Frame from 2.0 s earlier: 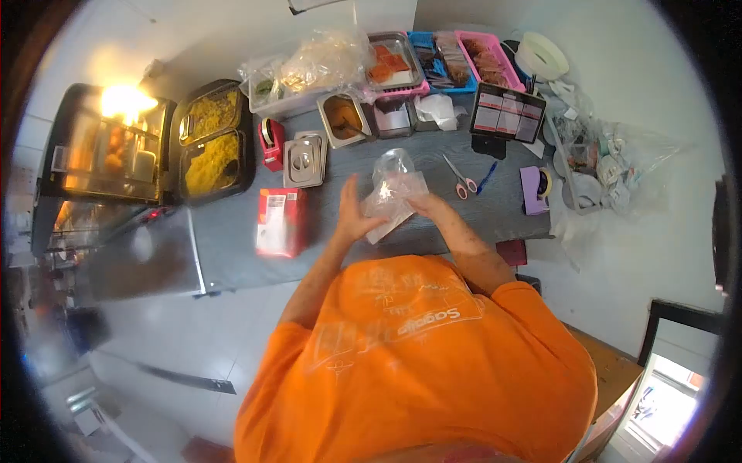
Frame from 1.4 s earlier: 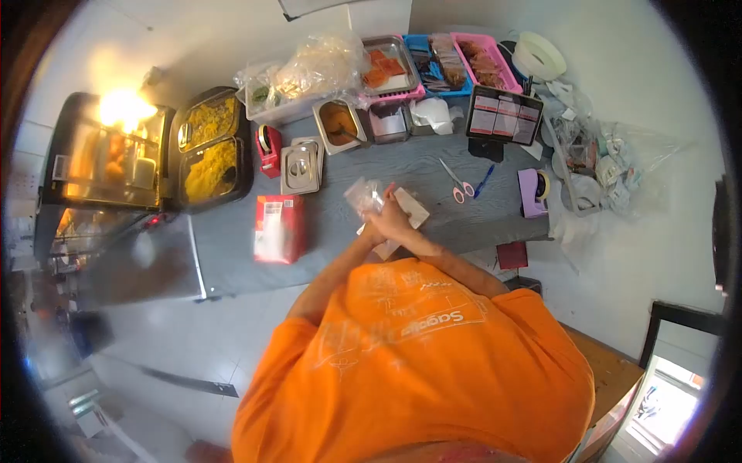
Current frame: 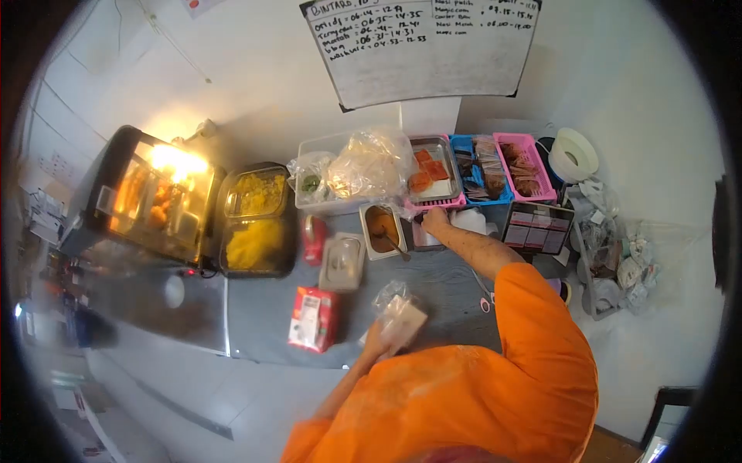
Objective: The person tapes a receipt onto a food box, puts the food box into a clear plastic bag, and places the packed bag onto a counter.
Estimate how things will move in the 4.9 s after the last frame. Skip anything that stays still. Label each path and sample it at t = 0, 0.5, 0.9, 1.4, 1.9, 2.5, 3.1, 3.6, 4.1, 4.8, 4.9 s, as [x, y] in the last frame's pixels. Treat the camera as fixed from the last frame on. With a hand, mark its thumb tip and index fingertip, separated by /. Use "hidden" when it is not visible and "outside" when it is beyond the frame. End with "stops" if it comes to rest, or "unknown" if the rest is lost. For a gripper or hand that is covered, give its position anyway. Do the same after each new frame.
cream food box in clear plastic bag: [399, 321] [401, 320] [398, 326] [400, 333] [393, 339] [399, 341] [401, 346] [397, 345] stops
left hand: [392, 329]/[389, 321] [399, 334]/[400, 327] [389, 350]/[390, 337] [384, 349]/[384, 341] [381, 346]/[383, 343] [387, 344]/[397, 340] stops
right hand: [428, 221]/[429, 220] [442, 223]/[444, 220] [448, 233]/[448, 232] [444, 243]/[442, 240] [404, 339]/[403, 333] [399, 357]/[399, 350] [406, 346]/[406, 342] [404, 352]/[407, 346] [401, 352]/[404, 344] stops

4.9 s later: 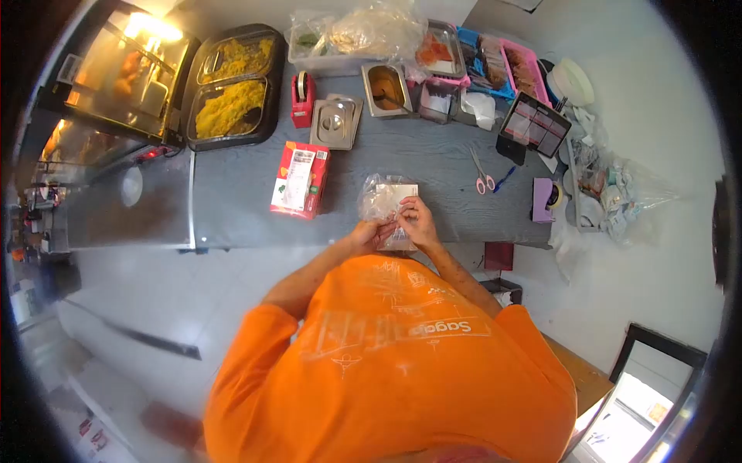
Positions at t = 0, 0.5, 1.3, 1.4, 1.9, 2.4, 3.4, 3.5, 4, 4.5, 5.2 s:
cream food box in clear plastic bag: [393, 208] [393, 204] [390, 213] [394, 218] [426, 263] [441, 385] [456, 421] stops
white paper receipt: hidden hidden hidden hidden hidden outside outside outside [466, 314] [311, 209] [548, 208]
left hand: [388, 217]/[395, 214] [388, 212]/[394, 208] [377, 212]/[380, 199] [377, 213]/[381, 199] [411, 252]/[421, 243] [423, 353]/[430, 352] [444, 413]/[451, 403] [447, 401]/[452, 387] [465, 276]/[477, 274] [298, 191]/[310, 185] [535, 194]/[534, 205]
right hand: [400, 219]/[403, 206] [399, 215]/[402, 200] [426, 183]/[425, 181] [412, 193]/[413, 190] [422, 274]/[426, 269] [467, 393]/[470, 391] outside outside [453, 305]/[463, 302] [501, 199]/[502, 199] [549, 228]/[546, 230]

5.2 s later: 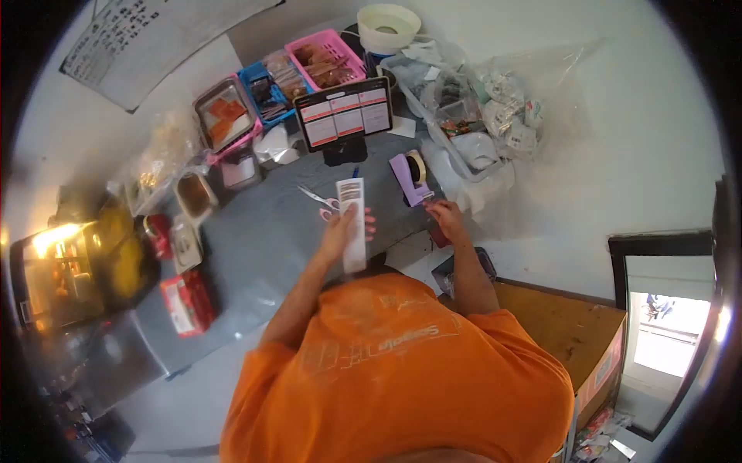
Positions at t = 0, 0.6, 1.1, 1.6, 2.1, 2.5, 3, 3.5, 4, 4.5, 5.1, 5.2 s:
cream food box in clear plastic bag: [448, 424] [448, 424] [448, 424] [448, 424] [448, 424] [448, 424] [448, 424] [429, 429] [525, 460] [592, 421] hidden hidden
white paper receipt: [352, 223] [401, 193] [393, 184] [357, 206] [369, 249] [453, 370] [451, 441] [441, 442] outside hidden hidden hidden
left hand: [351, 205]/[367, 211] [398, 180]/[409, 190] [383, 197]/[394, 206] [354, 213]/[368, 215] [356, 230]/[371, 222] [439, 299]/[446, 305] [470, 406]/[468, 401] [453, 425]/[445, 425] [524, 458]/[528, 455] [381, 371]/[383, 361] [176, 307]/[179, 301] [181, 304]/[185, 300]
right hand: [431, 204]/[429, 207] [432, 195]/[429, 194] [430, 157]/[438, 147] [427, 204]/[428, 203] [389, 272]/[388, 274] [444, 392]/[440, 389] [414, 442]/[410, 440] [413, 423]/[419, 423] outside [579, 444]/[587, 434] [280, 327]/[278, 315] [271, 318]/[271, 306]

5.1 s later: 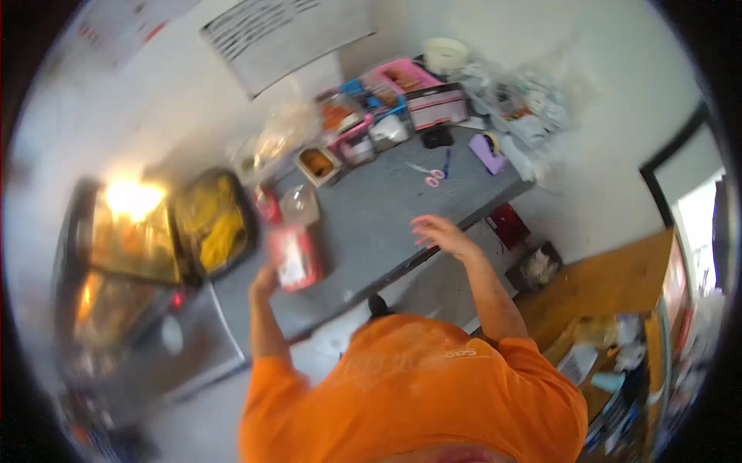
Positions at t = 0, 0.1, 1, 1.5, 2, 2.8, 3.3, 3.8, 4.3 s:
red food box with label: [176, 286] [300, 258] [427, 189] [434, 186] [422, 187] stops
clear plastic bag: hidden hidden hidden [542, 178] [583, 154] [474, 113] [485, 165] [534, 184] [501, 200]
left hand: [284, 261]/[285, 260] [291, 258]/[293, 258] [428, 171]/[402, 169] [454, 168]/[437, 160] [479, 152]/[469, 142] [416, 147]/[420, 147] [431, 184]/[432, 185] [490, 201]/[493, 202] [499, 219]/[496, 214]
right hand: [424, 228]/[418, 225] [414, 225]/[410, 222] [565, 213]/[565, 213] [549, 170]/[548, 174] [590, 152]/[586, 147] [537, 91]/[524, 90] [529, 118]/[531, 129] [580, 136]/[581, 146] [487, 149]/[484, 136]

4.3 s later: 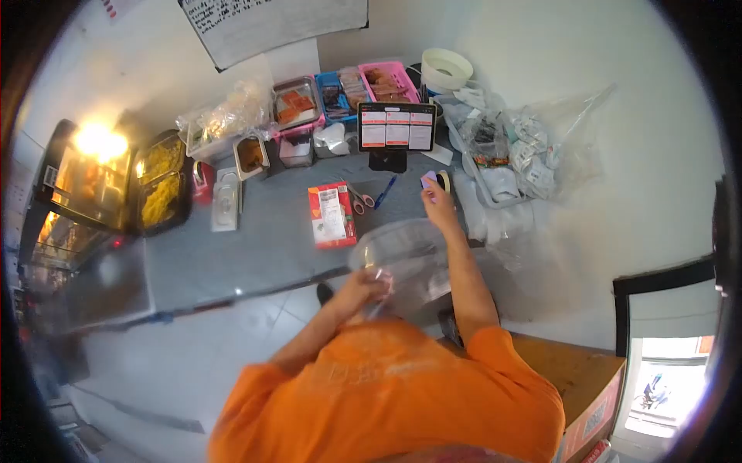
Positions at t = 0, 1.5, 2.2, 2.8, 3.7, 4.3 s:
clear plastic bag: [400, 264] [396, 280] [408, 259] [420, 269] [409, 263] [487, 267]
left hand: [385, 286]/[389, 277] [400, 273]/[390, 278] [409, 272]/[409, 262] [420, 278]/[408, 254] [355, 259]/[347, 261] [444, 250]/[446, 238]
right hand: [422, 195]/[426, 178] [433, 268]/[435, 269] [428, 278]/[445, 282] [435, 264]/[441, 257] [480, 262]/[494, 236] [502, 285]/[512, 264]

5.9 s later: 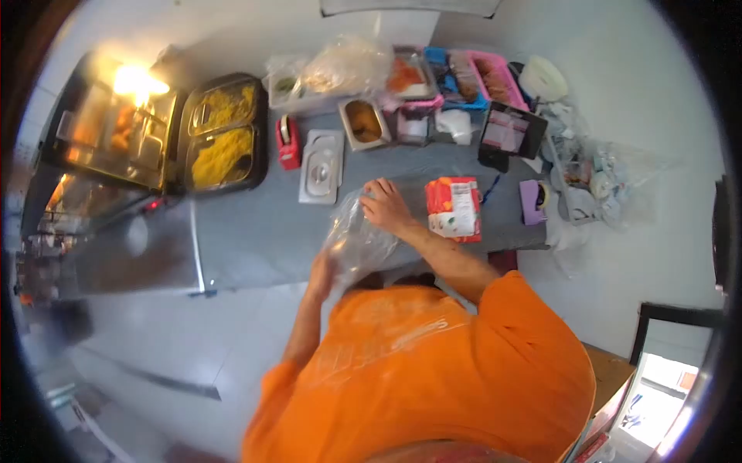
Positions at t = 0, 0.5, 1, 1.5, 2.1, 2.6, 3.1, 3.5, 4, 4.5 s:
red food box with label: [453, 208] [453, 208] [450, 213] [450, 213] [380, 216] [373, 222] [373, 222] [387, 222] [385, 233] [372, 220]
clear plastic bag: [362, 234] [374, 224] [383, 210] [380, 209] [368, 232] [367, 229] [379, 232] [387, 221] [382, 228] [373, 210]
left hand: [326, 249]/[336, 246] [375, 243]/[371, 229] [386, 228]/[383, 222] [443, 200]/[452, 204] [361, 250]/[355, 247] [370, 274]/[371, 271] [359, 259]/[362, 267] [356, 250]/[359, 250] [326, 227]/[326, 217] [361, 230]/[348, 200]
right hand: [365, 210]/[362, 207] [389, 240]/[361, 214] [441, 187]/[448, 174] [473, 207]/[459, 207] [398, 217]/[391, 214] [480, 163]/[496, 144] [419, 180]/[417, 184] [403, 182]/[398, 181] [423, 198]/[418, 191] [394, 244]/[393, 193]

